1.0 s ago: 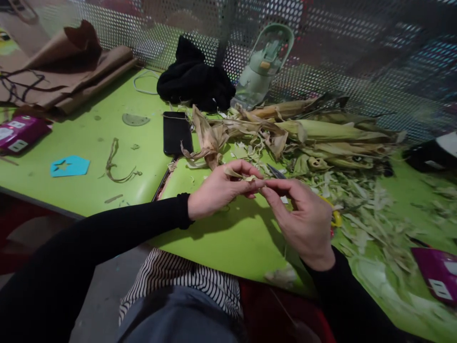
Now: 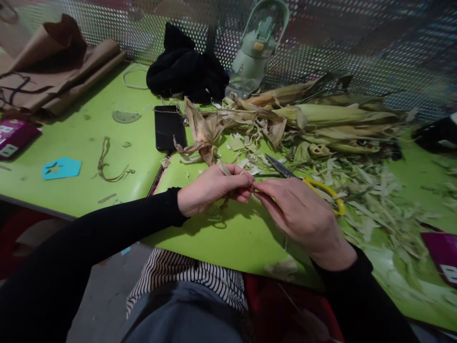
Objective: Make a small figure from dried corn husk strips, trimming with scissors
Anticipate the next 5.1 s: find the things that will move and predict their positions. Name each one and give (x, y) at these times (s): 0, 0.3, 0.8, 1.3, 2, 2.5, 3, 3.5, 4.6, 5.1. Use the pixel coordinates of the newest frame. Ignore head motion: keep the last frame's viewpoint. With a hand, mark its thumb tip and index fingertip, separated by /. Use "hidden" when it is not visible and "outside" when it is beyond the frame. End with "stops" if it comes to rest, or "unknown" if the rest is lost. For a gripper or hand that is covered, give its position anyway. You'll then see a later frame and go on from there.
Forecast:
small corn husk strip figure: (241, 183) (240, 183) (262, 187) (261, 189) (260, 188) (262, 186) (261, 191) (263, 190) (260, 188) (259, 195)
left hand: (254, 179)/(251, 182) (260, 180)/(256, 187) (265, 196)/(273, 171) (271, 191)/(253, 166) (276, 193)/(256, 183) (274, 193)/(268, 183) (269, 198)/(265, 191) (282, 199)/(270, 193) (276, 194)/(255, 193) (271, 200)/(263, 196)
right hand: (258, 196)/(247, 186) (263, 195)/(251, 187) (278, 187)/(271, 182) (276, 192)/(266, 185) (274, 193)/(269, 188) (275, 192)/(272, 187) (274, 194)/(266, 189) (275, 196)/(267, 193) (264, 204)/(263, 187) (268, 194)/(264, 196)

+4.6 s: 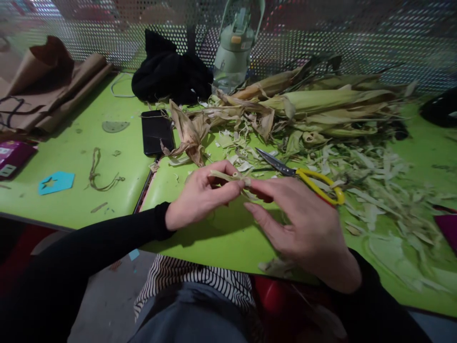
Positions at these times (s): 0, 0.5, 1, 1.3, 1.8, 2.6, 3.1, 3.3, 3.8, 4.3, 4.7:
small corn husk strip figure: (241, 183) (243, 191) (243, 196) (244, 192) (250, 196) (244, 182) (248, 185) (246, 185) (247, 187) (245, 187) (245, 192)
left hand: (256, 188)/(238, 189) (254, 195)/(247, 191) (263, 196)/(247, 182) (270, 208)/(246, 188) (254, 189)/(246, 188) (250, 185)/(241, 178) (257, 186)/(250, 181) (255, 187)/(248, 184) (260, 192)/(247, 185) (253, 188)/(244, 184) (253, 200)/(246, 184)
right hand: (248, 199)/(243, 182) (252, 188)/(248, 191) (252, 184)/(253, 186) (251, 184)/(253, 188) (250, 183)/(252, 186) (251, 185)/(251, 184) (260, 199)/(243, 193) (259, 199)/(242, 198) (252, 189)/(250, 188) (250, 191)/(247, 191) (249, 185)/(253, 193)

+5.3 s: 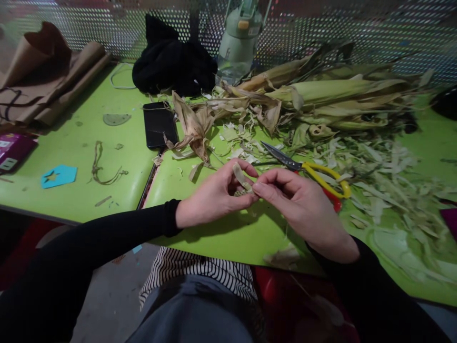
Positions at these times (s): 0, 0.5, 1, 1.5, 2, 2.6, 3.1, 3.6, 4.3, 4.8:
small corn husk strip figure: (246, 184) (249, 191) (248, 193) (247, 194) (247, 197) (249, 217) (250, 219) (249, 215) (256, 187) (255, 192)
left hand: (268, 199)/(255, 177) (265, 185)/(250, 186) (263, 192)/(253, 182) (263, 188)/(251, 183) (267, 200)/(262, 193) (267, 223)/(262, 218) (272, 223)/(260, 220) (270, 217)/(256, 215) (272, 184)/(262, 181) (265, 188)/(256, 186)
right hand: (252, 182)/(257, 192) (255, 180)/(257, 187) (256, 180)/(259, 188) (258, 179)/(262, 187) (260, 190)/(264, 197) (283, 192)/(283, 192) (318, 165)/(315, 172) (318, 138)/(318, 142) (309, 155)/(303, 154) (266, 195)/(266, 187)

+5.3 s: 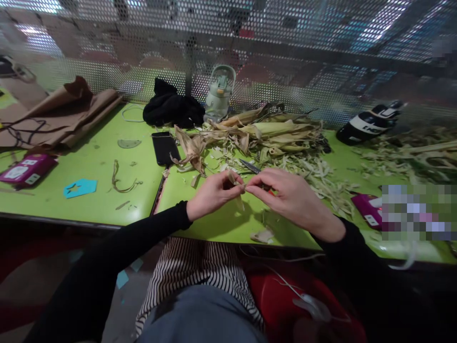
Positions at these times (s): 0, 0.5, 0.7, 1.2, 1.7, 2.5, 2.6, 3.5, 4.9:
small corn husk strip figure: (238, 188) (245, 195) (242, 191) (240, 188) (237, 192) (239, 189) (239, 190) (241, 193) (247, 213)
left hand: (246, 188)/(241, 187) (254, 196)/(245, 188) (250, 190)/(248, 174) (245, 178)/(241, 178) (245, 181)/(241, 182) (247, 185)/(245, 176) (246, 183)/(244, 183) (237, 194)/(244, 194) (254, 205)/(248, 202)
right hand: (246, 186)/(248, 190) (242, 176)/(246, 184) (242, 174)/(242, 181) (251, 181)/(253, 185) (251, 177)/(253, 188) (245, 181)/(247, 187) (245, 186)/(246, 191) (248, 191)/(246, 196) (252, 200)/(253, 207)

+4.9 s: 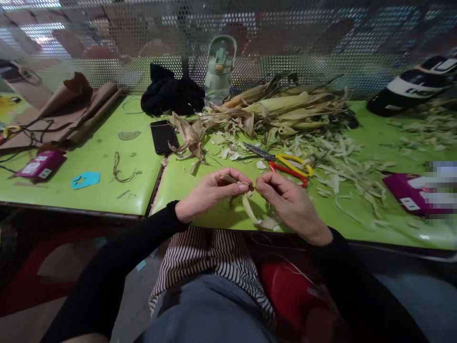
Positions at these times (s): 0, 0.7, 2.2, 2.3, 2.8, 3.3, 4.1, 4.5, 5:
small corn husk strip figure: (247, 196) (232, 204) (236, 202) (236, 201) (240, 200) (244, 195) (241, 199) stops
left hand: (253, 187)/(248, 185) (224, 205)/(234, 199) (232, 195)/(233, 198) (231, 194)/(233, 196) (235, 195)/(234, 197) (234, 188)/(236, 189) (238, 190)/(241, 189) (243, 191)/(240, 191) (241, 190)/(238, 188)
right hand: (251, 182)/(255, 191) (236, 197)/(241, 204) (241, 193)/(245, 199) (241, 191)/(245, 197) (243, 193)/(247, 198) (243, 181)/(245, 185) (246, 192)/(251, 196) (245, 185)/(243, 185) (245, 192)/(246, 196)

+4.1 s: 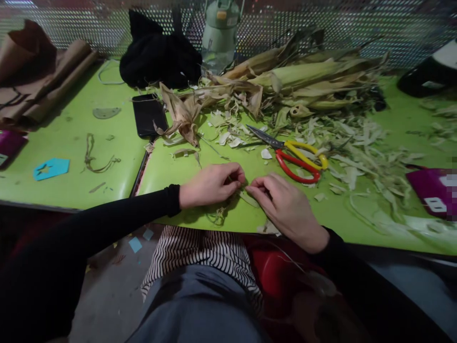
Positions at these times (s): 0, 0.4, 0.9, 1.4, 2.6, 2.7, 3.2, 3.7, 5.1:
small corn husk strip figure: (240, 194) (237, 196) (239, 195) (239, 199) (249, 202) (249, 201) (244, 197) (238, 200) (238, 197)
left hand: (237, 184)/(241, 183) (243, 186)/(240, 186) (241, 185)/(237, 183) (239, 189)/(245, 188) (240, 190)/(249, 183) (240, 190)/(248, 183) (234, 182)/(234, 183) (234, 185)/(229, 191) (241, 178)/(234, 182)
right hand: (247, 187)/(252, 191) (246, 180)/(244, 178) (246, 188)/(246, 192) (243, 192)/(242, 184) (247, 187)/(243, 187) (247, 185)/(247, 191) (252, 193)/(250, 195) (245, 198)/(243, 201) (249, 171)/(252, 180)

